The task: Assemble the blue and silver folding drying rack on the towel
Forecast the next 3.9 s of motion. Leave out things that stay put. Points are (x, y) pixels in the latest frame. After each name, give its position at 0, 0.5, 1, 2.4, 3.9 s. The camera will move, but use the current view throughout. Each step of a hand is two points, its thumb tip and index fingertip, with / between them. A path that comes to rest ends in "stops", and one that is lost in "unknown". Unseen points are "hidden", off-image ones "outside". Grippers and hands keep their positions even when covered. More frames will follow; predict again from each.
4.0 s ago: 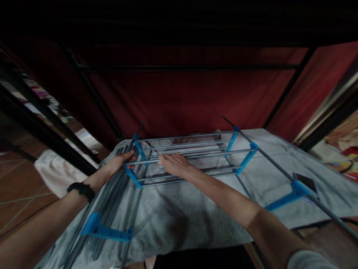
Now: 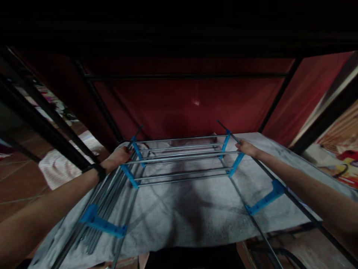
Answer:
right hand: (235, 145)/(235, 147) (234, 144)/(237, 144) (205, 138)/(206, 134) (226, 190)/(229, 181) (220, 195)/(217, 188)

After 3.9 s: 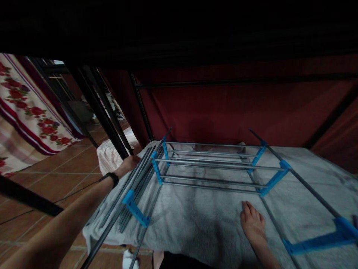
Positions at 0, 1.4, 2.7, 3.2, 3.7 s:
silver metal rod: hidden hidden (203, 191) (209, 205) (212, 211)
right hand: (246, 214)/(242, 204) (245, 212)/(241, 202) (265, 210)/(258, 203) (246, 223)/(237, 215) (246, 224)/(238, 218)

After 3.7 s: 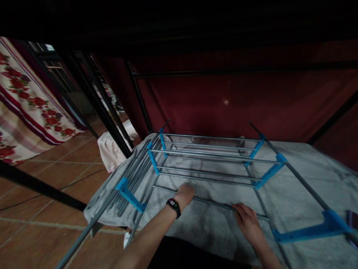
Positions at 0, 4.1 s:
right hand: (238, 213)/(231, 208) (256, 177)/(258, 178)

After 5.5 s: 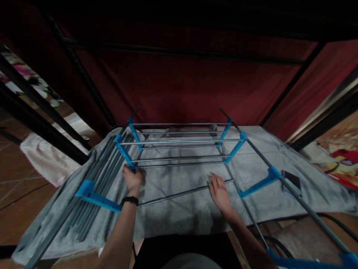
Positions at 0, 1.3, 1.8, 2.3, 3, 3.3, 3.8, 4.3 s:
silver metal rod: (185, 193) (179, 195) (180, 197) (181, 196) (179, 200) (179, 202) stops
right hand: (210, 185)/(208, 177) (204, 191)/(202, 188) (205, 197)/(204, 194) (208, 196)/(206, 190) (244, 207)/(243, 201) (242, 204)/(245, 194) stops

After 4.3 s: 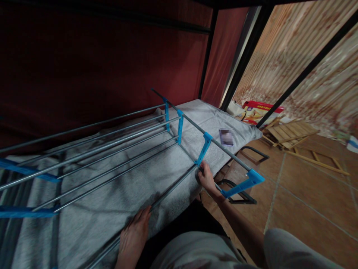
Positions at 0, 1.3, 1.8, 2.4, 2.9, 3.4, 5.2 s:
blue and silver rack frame: (130, 158) (120, 164) (120, 164) (120, 164) (121, 165) (125, 164) (127, 158)
silver metal rod: (151, 206) (152, 204) (151, 205) (151, 204) (151, 204) (151, 204) (146, 200)
left hand: (146, 215)/(150, 208) (149, 215)/(156, 202) (152, 209)/(156, 198) (151, 225)/(156, 210) outside outside outside
right hand: (200, 173)/(199, 162) (168, 194)/(161, 193) (124, 227)/(111, 235) (118, 238)/(108, 246) (113, 239)/(106, 246) (111, 241)/(105, 246) (199, 168)/(198, 161)

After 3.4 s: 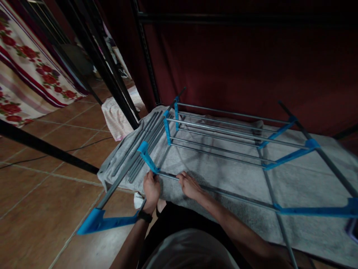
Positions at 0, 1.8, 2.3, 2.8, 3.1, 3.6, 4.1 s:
blue and silver rack frame: (211, 145) (218, 143) (219, 141) (215, 140) (216, 140) (212, 142) (213, 142)
left hand: (155, 177)/(157, 174) (161, 170)/(157, 170) (160, 167)/(157, 166) unknown
right hand: (180, 181)/(175, 180) (277, 211)/(279, 204) (277, 208)/(281, 200) (278, 207)/(281, 200) (274, 208)/(277, 205) (273, 208)/(276, 211) (273, 208)/(276, 212)

